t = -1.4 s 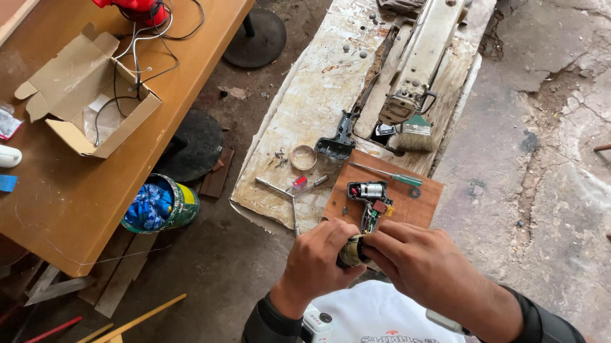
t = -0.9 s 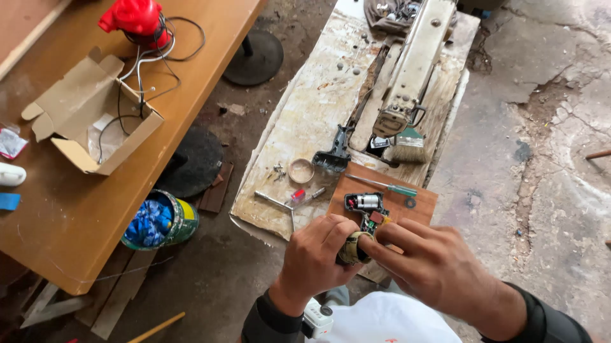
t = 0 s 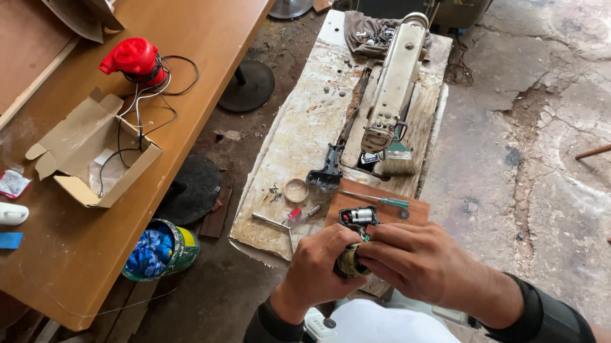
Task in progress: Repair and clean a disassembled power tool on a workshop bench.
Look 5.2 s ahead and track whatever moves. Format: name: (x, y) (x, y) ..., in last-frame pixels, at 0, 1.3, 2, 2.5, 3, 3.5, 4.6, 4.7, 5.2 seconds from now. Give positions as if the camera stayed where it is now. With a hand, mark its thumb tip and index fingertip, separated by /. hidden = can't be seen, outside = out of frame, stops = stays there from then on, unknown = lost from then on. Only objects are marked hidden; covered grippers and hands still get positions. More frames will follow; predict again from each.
cylindrical drill gearbox with chuck: (350, 261) (349, 261) (350, 258) (255, 279) (224, 326) (267, 299) (325, 280) (315, 276) (264, 303)
left hand: (367, 270)/(359, 240) (368, 270)/(357, 240) (368, 267)/(355, 236) (275, 273)/(259, 266) (239, 316)/(223, 313) (282, 293)/(261, 279) (348, 286)/(330, 257) (333, 282)/(317, 258) (279, 296)/(262, 287)
right hand: (366, 271)/(362, 250) (374, 273)/(360, 252) (375, 271)/(362, 251) (345, 221)/(344, 214) (320, 229)/(325, 223) (294, 283)/(286, 272) (341, 288)/(345, 276) (342, 267)/(350, 258) (337, 255)/(339, 250)

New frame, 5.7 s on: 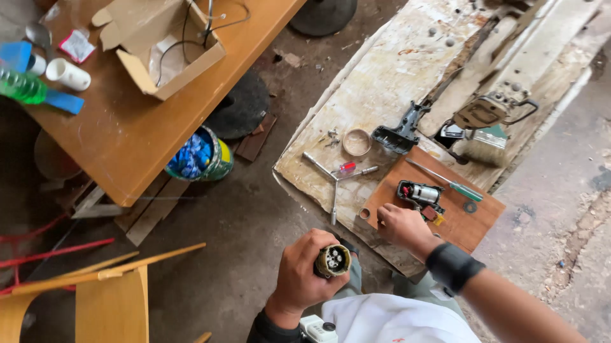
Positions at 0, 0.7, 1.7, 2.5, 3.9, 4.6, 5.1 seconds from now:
cylindrical drill gearbox with chuck: (331, 262) (394, 265) (409, 264) (416, 265) (420, 299) (429, 301) (429, 302)
left hand: (350, 260)/(334, 242) (412, 275)/(409, 246) (423, 276)/(422, 245) (429, 277)/(432, 249) (425, 324)/(438, 297) (435, 328)/(445, 298) (434, 327)/(445, 298)
right hand: (380, 227)/(385, 221) (414, 285)/(418, 267) (437, 308)/(429, 274) (447, 307)/(432, 269) (480, 341)/(449, 300) (483, 332)/(460, 307) (481, 338)/(459, 308)

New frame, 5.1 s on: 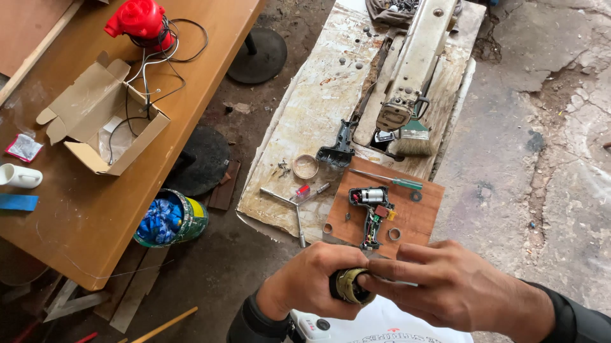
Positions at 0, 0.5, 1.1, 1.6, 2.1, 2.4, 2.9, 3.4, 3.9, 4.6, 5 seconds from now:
cylindrical drill gearbox with chuck: (351, 286) (351, 285) (349, 280) (353, 280) (354, 272) (357, 269) (361, 270) (361, 268) (363, 258) (389, 270) (393, 267)
left hand: (361, 306)/(363, 278) (361, 308)/(365, 280) (363, 302)/(367, 272) (365, 300)/(368, 271) (370, 293)/(371, 264) (371, 288)/(374, 261) (369, 290)/(375, 261) (367, 288)/(375, 258) (383, 270)/(373, 240) (413, 280)/(405, 248) (408, 276)/(412, 245)
right hand: (395, 301)/(367, 281) (393, 295)/(368, 279) (396, 305)/(364, 273) (388, 293)/(361, 270) (374, 281)/(367, 263) (379, 278)/(370, 262) (374, 263)/(385, 249) (380, 260)/(380, 249) (386, 286)/(379, 257) (416, 296)/(416, 269) (428, 301)/(429, 273)

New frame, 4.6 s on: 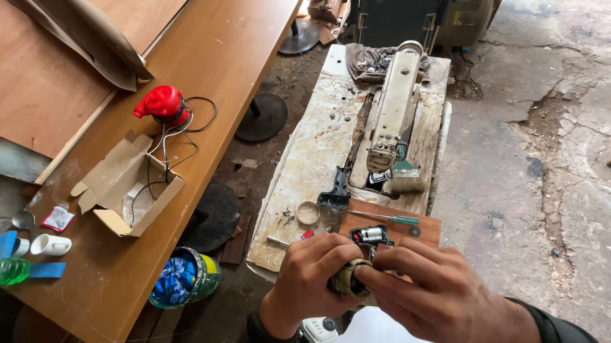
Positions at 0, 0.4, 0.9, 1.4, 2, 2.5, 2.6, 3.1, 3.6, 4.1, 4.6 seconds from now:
cylindrical drill gearbox with chuck: (349, 278) (356, 277) (362, 278) (358, 280) (360, 283) (364, 286) (363, 288) (364, 289) (364, 292) (360, 293) (363, 300)
left hand: (373, 286)/(357, 256) (373, 285)/(366, 253) (384, 290)/(373, 255) (376, 292)/(369, 259) (376, 296)/(370, 262) (381, 300)/(376, 264) (380, 301)/(374, 266) (381, 306)/(375, 271) (382, 309)/(377, 272) (378, 307)/(374, 273) (381, 315)/(378, 280)
right hand: (371, 297)/(361, 270) (379, 299)/(372, 271) (378, 295)/(379, 275) (381, 309)/(373, 281) (379, 311)/(372, 283) (384, 314)/(375, 286) (386, 315)/(378, 290) (385, 316)/(374, 291) (388, 319)/(375, 292) (386, 319)/(372, 294) (396, 314)/(381, 290)

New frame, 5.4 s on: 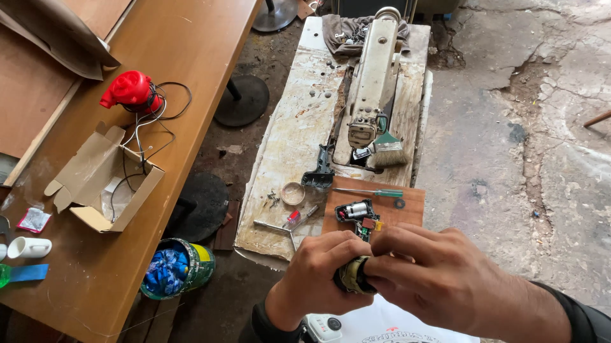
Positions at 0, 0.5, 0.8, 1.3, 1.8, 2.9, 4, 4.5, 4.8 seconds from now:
cylindrical drill gearbox with chuck: (353, 275) (356, 275) (353, 276) (353, 281) (355, 282) (352, 283) (280, 247) (288, 221) (293, 216)
small dark metal gear: hidden hidden (394, 269) (372, 281) (378, 287) (379, 281) (404, 221) (378, 230) (394, 235)
left hand: (373, 287)/(368, 257) (371, 285)/(367, 254) (367, 291)/(361, 256) (370, 293)/(362, 257) (371, 294)/(364, 259) (368, 297)/(360, 261) (295, 245)/(286, 239) (299, 218)/(290, 217) (303, 216)/(294, 208)
right hand: (373, 289)/(368, 270) (380, 285)/(377, 267) (403, 280)/(408, 268) (382, 299)/(380, 281) (383, 305)/(385, 282) (392, 292)/(391, 273) (407, 223)/(404, 218) (381, 232)/(381, 229) (397, 238)/(398, 233)

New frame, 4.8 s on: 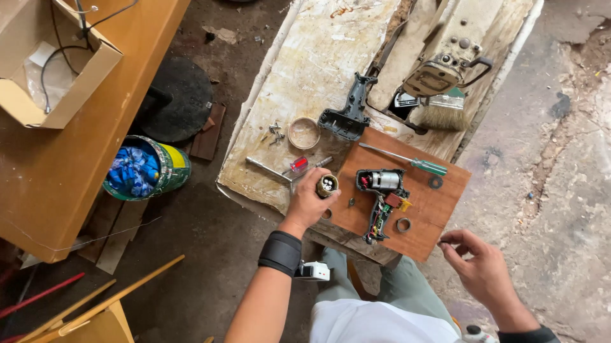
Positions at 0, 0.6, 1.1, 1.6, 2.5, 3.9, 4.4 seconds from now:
cylindrical drill gearbox with chuck: (326, 187) (330, 180) (337, 184) (339, 170) (348, 156) (348, 157) (344, 144)
small dark metal gear: (440, 243) (446, 248) (449, 246) (448, 242) (462, 247) (474, 243) (475, 242)
left hand: (338, 192)/(329, 177) (347, 191)/(335, 169) (332, 193)/(343, 174) (338, 180)/(346, 159) (352, 167)/(357, 145) (342, 166)/(356, 145) (348, 199)/(349, 186)
right hand: (444, 249)/(445, 241) (451, 253)/(451, 247) (452, 248)/(454, 243) (452, 247)/(453, 241) (464, 251)/(465, 247) (478, 246)/(476, 241) (480, 245)/(479, 240)

